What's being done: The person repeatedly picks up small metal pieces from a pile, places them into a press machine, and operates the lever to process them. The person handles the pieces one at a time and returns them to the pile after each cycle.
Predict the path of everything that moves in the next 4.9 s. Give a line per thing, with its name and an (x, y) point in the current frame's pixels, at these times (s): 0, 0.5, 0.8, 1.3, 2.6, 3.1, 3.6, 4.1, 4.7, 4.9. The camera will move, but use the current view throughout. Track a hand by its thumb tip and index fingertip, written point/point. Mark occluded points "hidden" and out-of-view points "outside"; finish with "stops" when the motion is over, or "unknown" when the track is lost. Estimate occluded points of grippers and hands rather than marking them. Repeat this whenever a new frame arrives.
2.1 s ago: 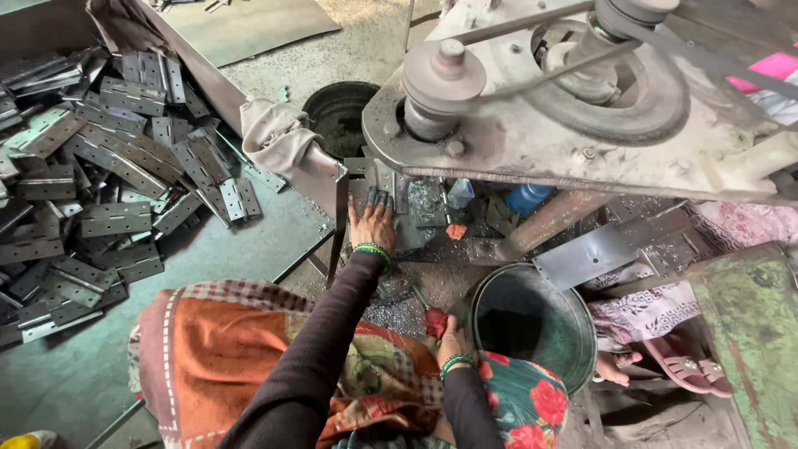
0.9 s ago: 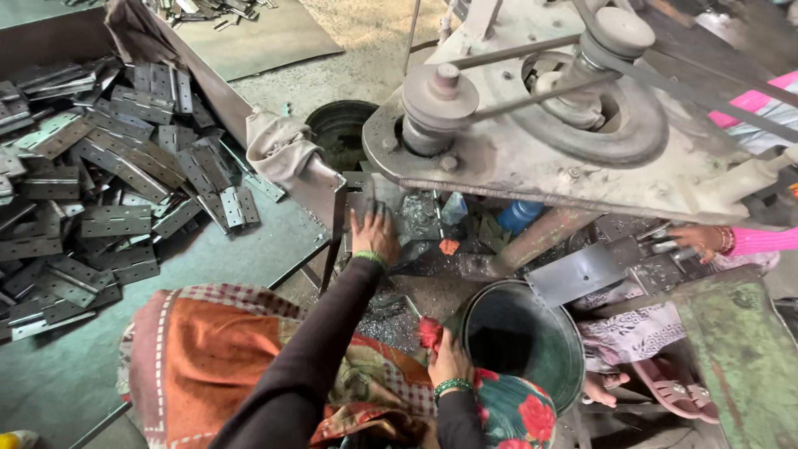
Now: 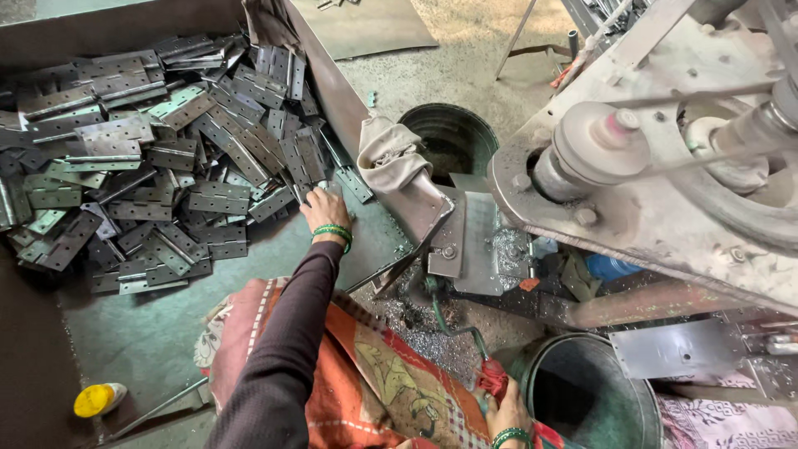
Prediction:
lever with red cloth-wrapped handle: (491, 375) (487, 363) (483, 357) (481, 358) (483, 360) (483, 361) (481, 359) (485, 361) (488, 363) (495, 352)
folded steel hinge: (323, 190) (342, 223) (341, 228) (339, 231) (309, 243) (322, 228) (465, 272) (469, 269) (466, 254) (466, 252)
left hand: (339, 209)/(329, 202) (338, 238)/(334, 233) (325, 237)/(323, 228) (322, 239)/(320, 236) (307, 235)/(294, 227) (322, 231)/(309, 234) (450, 283)/(448, 275) (456, 298)/(465, 262) (464, 270)/(467, 251) (463, 273)/(465, 251)
right hand: (489, 395)/(510, 370) (484, 383)/(505, 362) (480, 376)/(499, 358) (478, 377)/(497, 357) (479, 378)/(499, 359) (478, 380)/(499, 360) (477, 380)/(496, 361) (478, 382)/(504, 361) (480, 378)/(505, 365) (493, 376)/(516, 366)

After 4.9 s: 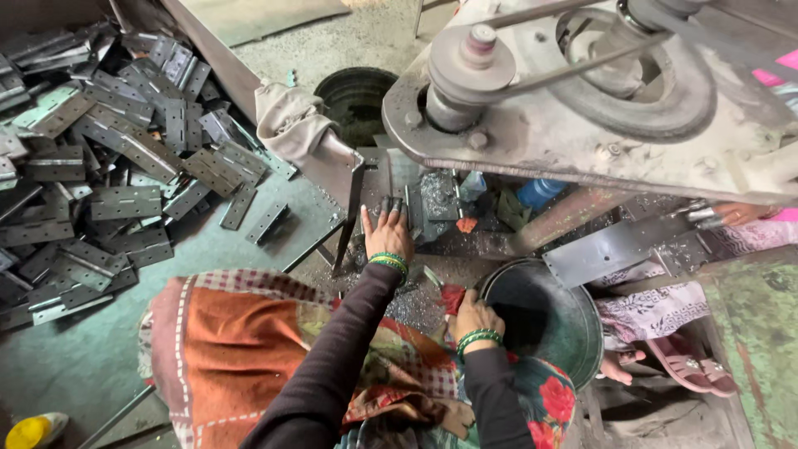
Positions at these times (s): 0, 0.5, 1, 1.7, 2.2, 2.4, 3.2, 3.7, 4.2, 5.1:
lever with red cloth-wrapped handle: (450, 297) (451, 297) (447, 302) (446, 294) (446, 301) (440, 316) (439, 307) (435, 305) (440, 305) (441, 312)
folded steel hinge: (400, 208) (400, 205) (399, 193) (398, 183) (393, 175) (396, 174) (413, 237) (399, 200) (406, 210) (398, 205)
left hand: (403, 230)/(401, 208) (404, 227)/(401, 207) (396, 217)/(399, 203) (399, 203)/(400, 187) (397, 194)/(401, 179) (397, 193)/(399, 177) (392, 249)/(401, 230) (422, 224)/(405, 195) (409, 229)/(399, 206) (399, 226)/(399, 210)
right hand: (451, 319)/(471, 304) (455, 321)/(471, 306) (452, 324)/(468, 308) (452, 319)/(467, 300) (450, 322)/(466, 306) (449, 327)/(459, 307) (442, 328)/(457, 301) (431, 327)/(452, 304) (442, 324)/(459, 303) (446, 337)/(461, 310)

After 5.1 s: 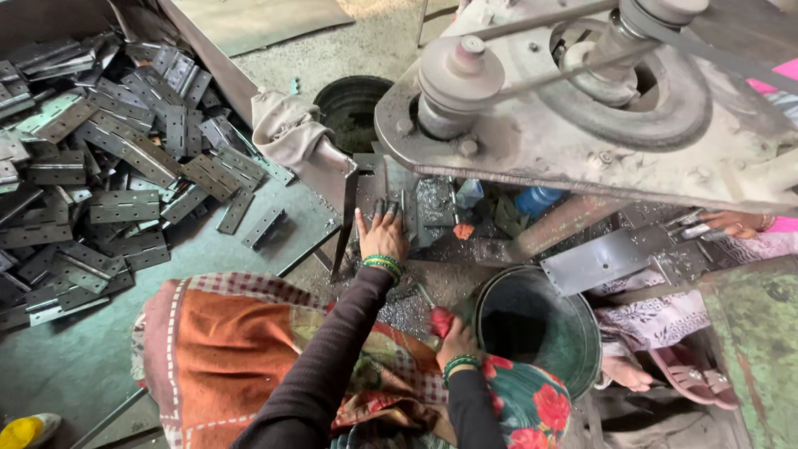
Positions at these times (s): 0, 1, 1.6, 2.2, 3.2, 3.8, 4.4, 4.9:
lever with red cloth-wrapped handle: (439, 319) (446, 302) (445, 303) (440, 310) (438, 315) (438, 317) (446, 304) (446, 305)
folded steel hinge: (397, 212) (394, 198) (394, 187) (390, 178) hidden hidden hidden hidden
folded steel hinge: (263, 228) (263, 228) (263, 228) (263, 228) (273, 221) (393, 226) (398, 211) (396, 209)
left hand: (397, 233)/(397, 217) (393, 220)/(395, 206) (393, 214)/(397, 195) (404, 211)/(399, 186) (266, 229)/(262, 224) (394, 239)/(405, 217) (403, 233)/(396, 215) (398, 229)/(396, 215)
right hand: (444, 345)/(459, 317) (448, 324)/(468, 308) (448, 323)/(467, 310) (445, 332)/(460, 317) (439, 337)/(454, 313) (439, 340)/(456, 317) (445, 329)/(465, 315) (445, 326)/(467, 316)

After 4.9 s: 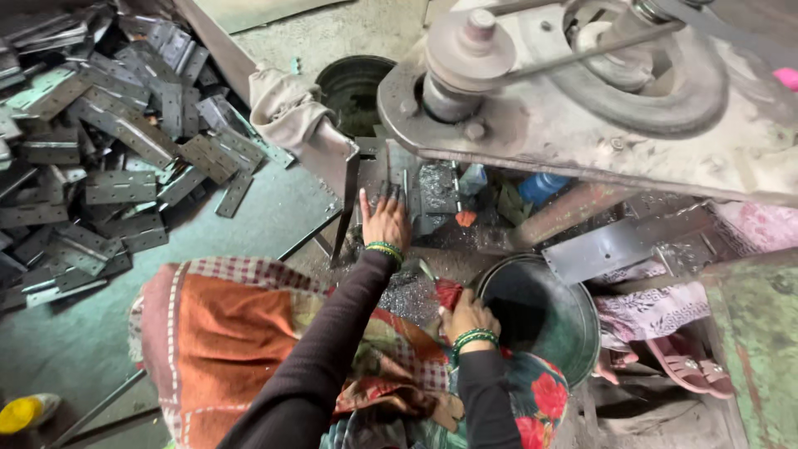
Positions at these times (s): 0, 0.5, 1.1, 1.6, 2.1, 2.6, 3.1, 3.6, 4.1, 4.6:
lever with red cloth-wrapped handle: (446, 292) (444, 293) (442, 294) (442, 297) (439, 304) (437, 306) (436, 304) (446, 287) (446, 293) (443, 302)
folded steel hinge: (398, 193) (398, 181) (397, 176) (400, 174) (393, 174) (410, 227) (417, 202) (408, 205) (399, 194) (402, 186)
left hand: (399, 214)/(398, 200) (388, 216)/(401, 184) (395, 191)/(398, 176) (393, 186)/(398, 172) (404, 188)/(395, 171) (397, 242)/(402, 227) (415, 232)/(416, 216) (402, 228)/(397, 199) (396, 216)/(396, 191) (397, 220)/(399, 197)
right hand: (445, 312)/(468, 303) (440, 313)/(463, 300) (439, 314)/(463, 303) (438, 316)/(460, 304) (433, 321)/(457, 305) (433, 324)/(453, 299) (432, 327)/(455, 300) (445, 311)/(467, 298) (448, 317)/(464, 303) (443, 320)/(461, 299)

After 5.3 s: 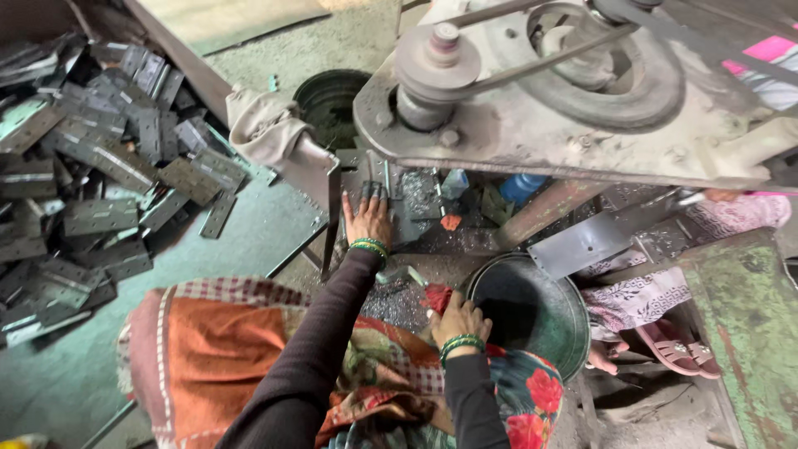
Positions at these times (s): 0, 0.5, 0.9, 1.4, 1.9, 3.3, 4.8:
folded steel hinge: (217, 216) (217, 216) (217, 216) (217, 216) (216, 206) (288, 233) (382, 208)
left hand: (385, 217)/(381, 196) (381, 212)/(384, 187) (380, 212)/(383, 192) (399, 215)/(390, 183) (242, 221)/(217, 212) (291, 245)/(281, 242) (385, 229)/(381, 204)

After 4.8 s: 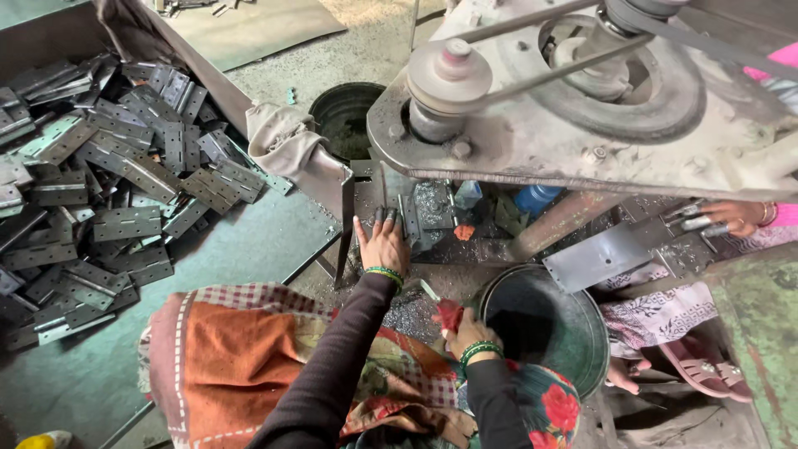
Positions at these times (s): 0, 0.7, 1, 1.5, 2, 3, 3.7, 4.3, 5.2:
folded steel hinge: (395, 218) (396, 210) (394, 206) (393, 198) (395, 191) (394, 203) (395, 220) (397, 211) (397, 210)
left hand: (398, 239)/(395, 214) (393, 231)/(398, 204) (394, 231)/(393, 211) (393, 218)/(395, 200) (394, 208)/(396, 188) (397, 220)/(390, 199) (405, 241)/(396, 219) (398, 226)/(397, 215) (398, 239)/(402, 224)
right hand: (447, 335)/(469, 318) (451, 328)/(471, 314) (447, 344)/(461, 317) (447, 346)/(460, 315) (452, 337)/(464, 312) (442, 333)/(452, 314) (452, 327)/(469, 314) (455, 331)/(473, 317) (449, 340)/(463, 320)

